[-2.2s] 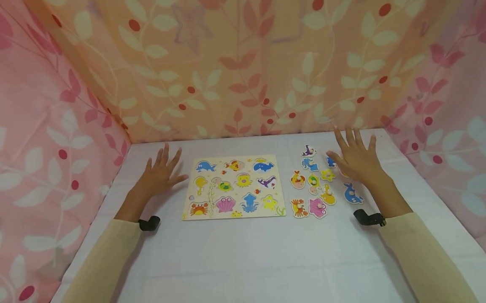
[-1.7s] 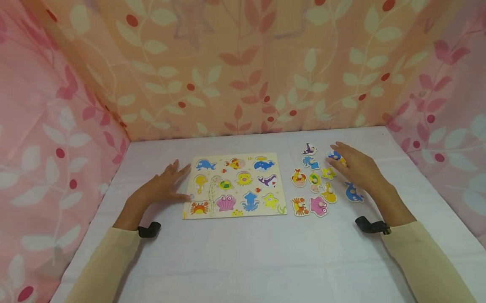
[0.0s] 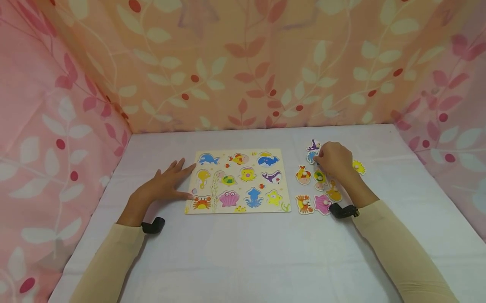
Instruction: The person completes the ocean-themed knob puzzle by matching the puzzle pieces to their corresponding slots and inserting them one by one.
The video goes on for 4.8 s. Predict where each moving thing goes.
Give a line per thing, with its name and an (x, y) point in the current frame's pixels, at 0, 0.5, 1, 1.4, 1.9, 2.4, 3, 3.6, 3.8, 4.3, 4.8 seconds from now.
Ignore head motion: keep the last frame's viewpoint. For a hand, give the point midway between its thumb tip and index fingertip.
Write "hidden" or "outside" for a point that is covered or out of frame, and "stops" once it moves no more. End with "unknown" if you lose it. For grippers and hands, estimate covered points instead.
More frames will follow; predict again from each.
blue squid puzzle piece: (313, 157) (303, 158) (282, 176) (269, 186) (256, 196) stops
right hand: (317, 161) (309, 160) (286, 177) (272, 187) (258, 197) (252, 199) (251, 199) (250, 198) (250, 199) (250, 201) (261, 189)

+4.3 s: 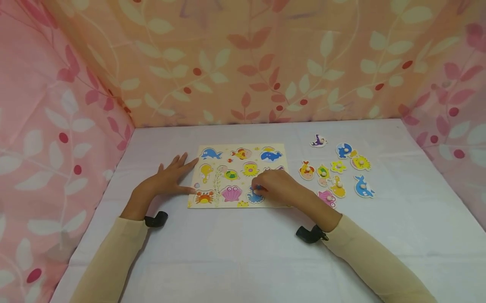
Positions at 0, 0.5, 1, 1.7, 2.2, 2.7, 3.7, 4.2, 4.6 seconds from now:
light blue dolphin puzzle piece: (363, 188) (363, 188) (363, 188) (363, 188) (363, 188) (364, 189) (363, 193) (361, 187) (351, 182)
right hand: (252, 197) (263, 185) (312, 179) (364, 181) (365, 190) (363, 190) (366, 192) (366, 187) (358, 183)

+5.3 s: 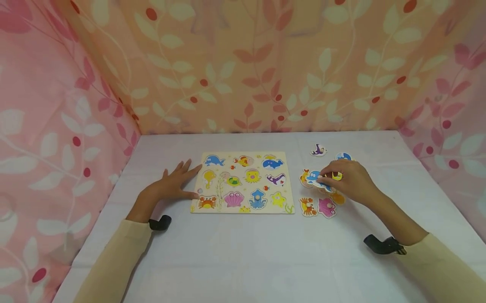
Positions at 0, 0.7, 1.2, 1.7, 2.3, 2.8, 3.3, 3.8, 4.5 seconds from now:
light blue dolphin puzzle piece: (316, 179) (282, 168) (258, 164) (240, 160) (222, 161) (212, 161) stops
right hand: (319, 180) (284, 169) (258, 165) (239, 160) (220, 160) (213, 160) (210, 159) (210, 160) (220, 156)

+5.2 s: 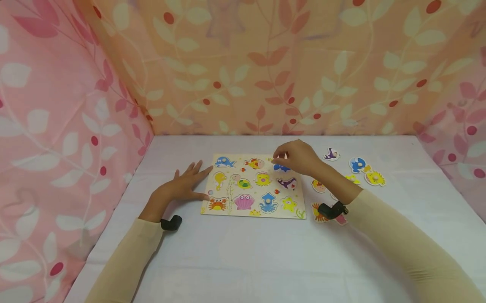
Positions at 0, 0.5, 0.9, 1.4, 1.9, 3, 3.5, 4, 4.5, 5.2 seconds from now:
orange crab puzzle piece: (318, 213) (318, 213) (318, 213) (318, 213) (320, 212) (317, 210) (309, 206) (282, 200) (252, 201) (224, 202)
right hand: (272, 161) (298, 180) (318, 198) (326, 214) (322, 217) (320, 212) (312, 209) (283, 205) (254, 204) (226, 205)

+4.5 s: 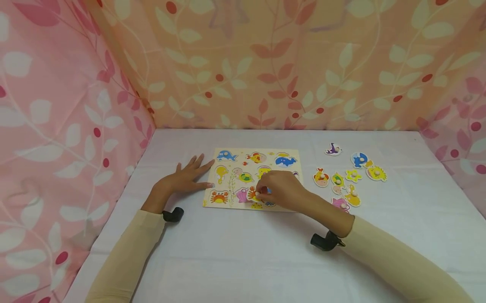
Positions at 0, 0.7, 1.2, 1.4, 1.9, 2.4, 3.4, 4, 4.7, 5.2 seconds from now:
orange crab puzzle piece: (254, 195) (226, 196) (219, 195) stops
right hand: (256, 198) (228, 198) (218, 195) (217, 196) (215, 197) (214, 197) (234, 202) (283, 202) (337, 204) (344, 210)

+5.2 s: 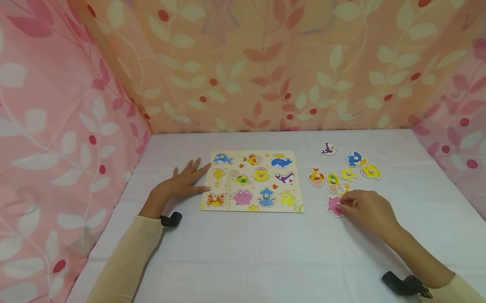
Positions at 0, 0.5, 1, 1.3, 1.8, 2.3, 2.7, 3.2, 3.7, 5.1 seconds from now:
pink shell puzzle piece: (336, 206) (335, 205) (333, 206) (333, 206) (328, 206) (313, 201) (293, 196) (274, 195) (253, 196) (241, 197)
right hand: (339, 208) (339, 209) (336, 208) (335, 208) (331, 207) (314, 202) (294, 197) (273, 195) (253, 196) (237, 196)

